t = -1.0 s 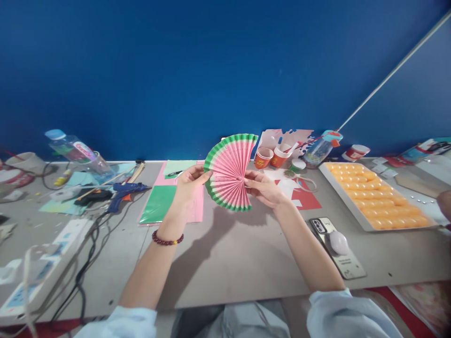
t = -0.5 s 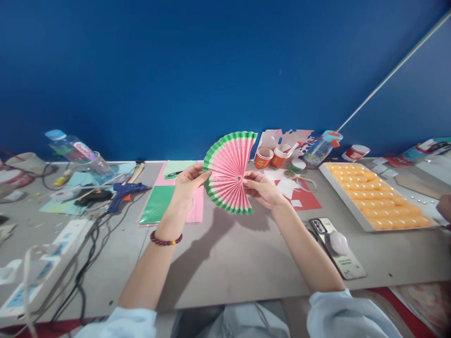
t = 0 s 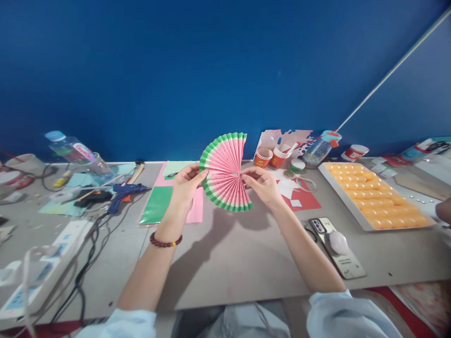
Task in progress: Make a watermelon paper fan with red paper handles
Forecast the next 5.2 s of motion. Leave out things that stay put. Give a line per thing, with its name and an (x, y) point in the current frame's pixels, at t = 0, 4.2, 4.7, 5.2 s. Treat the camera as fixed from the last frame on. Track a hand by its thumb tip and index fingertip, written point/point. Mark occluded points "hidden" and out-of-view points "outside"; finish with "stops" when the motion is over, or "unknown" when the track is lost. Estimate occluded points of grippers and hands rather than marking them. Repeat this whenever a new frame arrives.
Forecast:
pink and green pleated paper fan: (223, 173) (259, 193) (257, 186) (256, 188)
left hand: (210, 172)/(206, 166) (236, 189)/(236, 185) (234, 188)/(234, 185) (235, 189)/(234, 189)
right hand: (243, 178)/(243, 175) (244, 190)/(242, 187) (239, 185)/(233, 183) (237, 186)/(238, 184)

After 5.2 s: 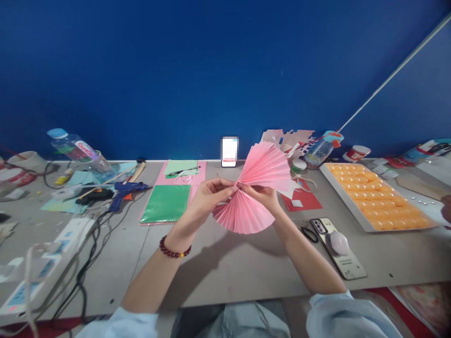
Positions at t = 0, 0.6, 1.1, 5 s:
pink and green pleated paper fan: (258, 188) (259, 190) (260, 192) (245, 182)
right hand: (239, 185)/(239, 183) (240, 188)/(239, 184) (233, 184)/(235, 196) (236, 191)/(232, 187)

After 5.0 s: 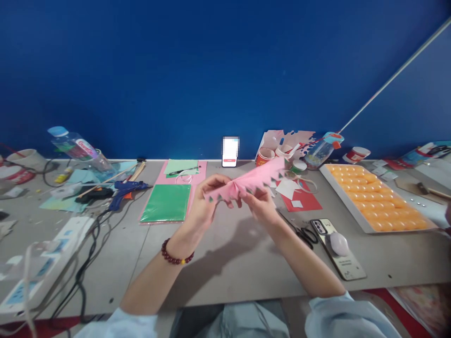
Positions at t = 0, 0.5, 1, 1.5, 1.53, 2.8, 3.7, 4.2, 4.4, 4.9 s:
pink and green pleated paper fan: (247, 182) (231, 160) (235, 170) (238, 180) (238, 182) (232, 209) (232, 209) (232, 212) stops
left hand: (234, 186)/(230, 187) (226, 177)/(223, 184) (223, 173)/(221, 181) (224, 172)/(221, 184) (224, 172)/(221, 184) (235, 188)/(232, 198) (237, 195)/(241, 195) (237, 195)/(240, 197) (236, 194)/(240, 197) (235, 195)/(236, 200)
right hand: (238, 191)/(233, 187) (244, 190)/(245, 202) (253, 175)/(252, 168) (256, 170)/(251, 179) (255, 170)/(250, 179) (239, 191)/(232, 188) (243, 193)/(232, 192) (244, 197)/(230, 193) (245, 201)/(230, 191) (245, 204)/(229, 192)

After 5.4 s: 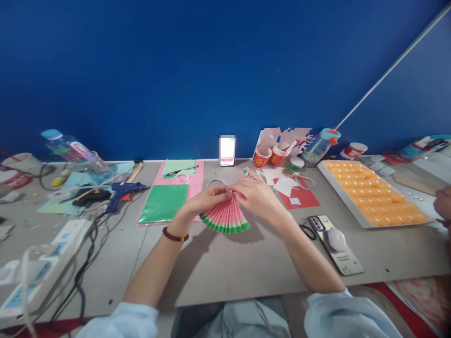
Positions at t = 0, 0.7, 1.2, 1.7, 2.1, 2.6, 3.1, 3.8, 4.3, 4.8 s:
pink and green pleated paper fan: (227, 213) (232, 210) (238, 214) (232, 213) (227, 202) (233, 188) (230, 206) (228, 207) (236, 208) (241, 213)
left hand: (234, 196)/(239, 198) (232, 190)/(240, 196) (233, 199)/(241, 195) (233, 193)/(238, 198) (230, 183)/(233, 184) (221, 179)/(224, 180) (220, 202)/(220, 198) (217, 201)/(214, 198) (223, 207)/(222, 198) (233, 214)/(234, 209)
right hand: (238, 191)/(231, 194) (239, 185)/(237, 192) (239, 189)/(235, 195) (239, 193)/(239, 205) (240, 186)/(229, 184) (250, 187)/(246, 196) (247, 200)/(246, 200) (245, 206)/(243, 201) (250, 201)/(251, 194) (252, 199)/(255, 193)

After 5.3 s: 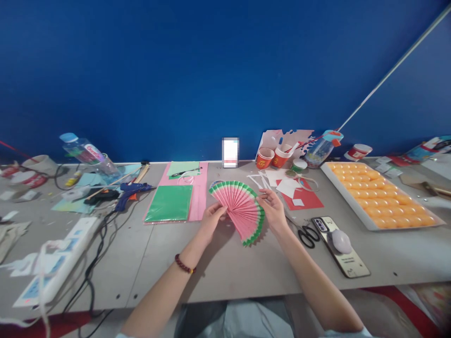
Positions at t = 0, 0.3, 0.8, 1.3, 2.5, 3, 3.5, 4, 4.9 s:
pink and green pleated paper fan: (242, 207) (242, 210) (240, 208) (241, 212) (240, 241) (240, 240) (237, 241) (236, 237) (237, 236)
left hand: (228, 206)/(230, 205) (235, 211)/(234, 205) (233, 209)/(231, 206) (219, 201)/(226, 207) (237, 220)/(235, 224) (238, 221)/(239, 223) (238, 226)/(230, 229) (235, 221)/(228, 224) (235, 221)/(232, 224)
right hand: (257, 198)/(260, 192) (256, 198)/(259, 192) (256, 197)/(252, 197) (256, 200)/(256, 202) (240, 218)/(238, 213) (240, 219)/(241, 219) stops

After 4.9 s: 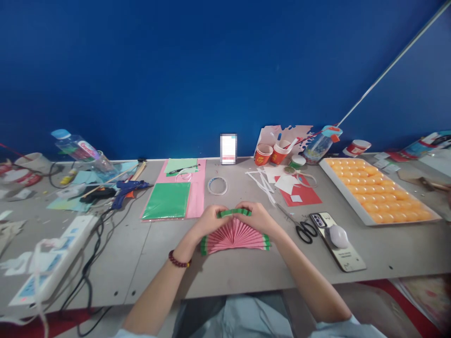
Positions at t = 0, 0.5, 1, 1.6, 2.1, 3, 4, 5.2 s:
thin white tape roll: (217, 186) (217, 186) (217, 186) (217, 186) (220, 194) (222, 199) (218, 200) (216, 194)
left hand: (232, 217)/(230, 221) (233, 214)/(231, 220) (228, 208)/(229, 212) (220, 205)/(222, 201) (215, 199)/(219, 191) (215, 196)/(220, 193) (213, 195)/(214, 194) (217, 198)/(213, 204)
right hand: (236, 214)/(235, 216) (238, 216)/(234, 214) (239, 207)/(238, 210) (233, 194)/(226, 193) (231, 191)/(226, 194) (231, 185)/(223, 188) (218, 197)/(221, 193) (218, 193)/(218, 188)

